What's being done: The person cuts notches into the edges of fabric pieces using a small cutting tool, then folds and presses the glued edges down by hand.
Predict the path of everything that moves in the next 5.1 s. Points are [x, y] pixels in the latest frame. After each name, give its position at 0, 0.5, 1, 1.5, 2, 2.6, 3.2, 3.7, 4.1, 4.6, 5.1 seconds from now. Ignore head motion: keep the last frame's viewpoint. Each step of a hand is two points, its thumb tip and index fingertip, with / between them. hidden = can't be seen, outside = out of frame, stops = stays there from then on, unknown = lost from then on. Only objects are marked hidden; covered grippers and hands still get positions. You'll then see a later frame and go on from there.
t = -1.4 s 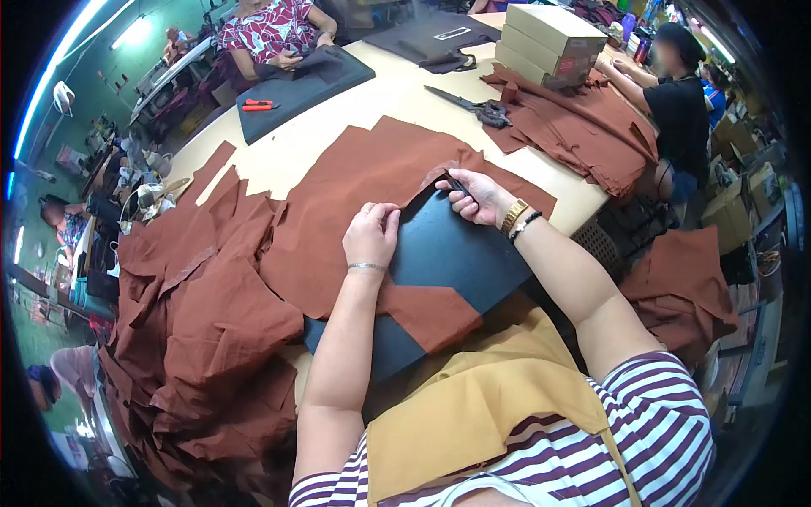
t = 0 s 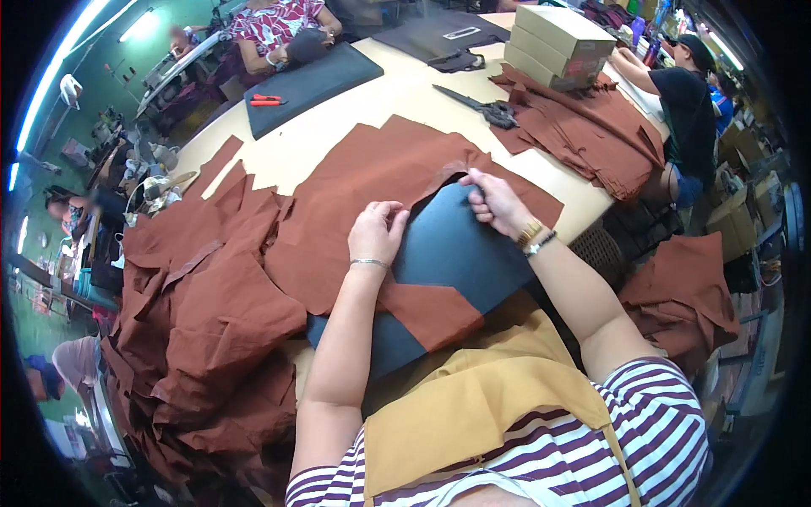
rust-brown fabric piece with glued edge: [355, 196] [365, 206] [403, 276] [424, 294] [422, 294] [409, 294] [402, 290] [391, 292] [391, 292] [419, 281] [457, 269]
small black thread snips: [474, 188] [543, 171] stops
left hand: [404, 212]/[398, 210] [387, 201]/[338, 187] [411, 325]/[361, 290] [464, 248]/[443, 224] [444, 238]/[430, 229] [401, 235]/[426, 231] [384, 231]/[400, 226] [381, 228]/[391, 224] [360, 247]/[345, 224] [406, 307]/[379, 264] [445, 341]/[419, 291]
right hand: [472, 170]/[462, 184] [462, 203]/[468, 183] [486, 228]/[479, 207] [527, 143]/[508, 132] [461, 220]/[450, 217] [466, 235]/[453, 227] [447, 247]/[436, 235] [432, 242]/[413, 225] [471, 256]/[472, 244] [444, 231]/[449, 205] [451, 228]/[443, 199]

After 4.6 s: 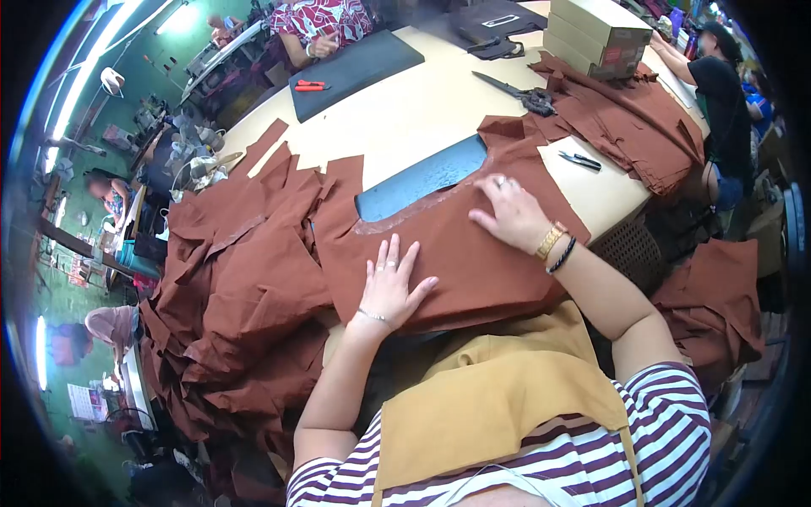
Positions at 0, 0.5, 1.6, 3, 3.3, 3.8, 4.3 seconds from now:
rust-brown fabric piece with glued edge: [450, 260] [487, 251] [475, 259] [476, 256] [472, 258] stops
left hand: [436, 284]/[413, 242] [469, 321]/[448, 269] [422, 262]/[423, 258] [400, 278]/[399, 273] [391, 278]/[395, 274] [378, 280]/[377, 274] [355, 276]/[359, 273]
right hand: [476, 213]/[482, 188] [483, 210]/[477, 182] [472, 215]/[450, 205] [449, 263]/[424, 252] [439, 273]/[415, 260] [433, 276]/[408, 265] [432, 275]/[404, 264]

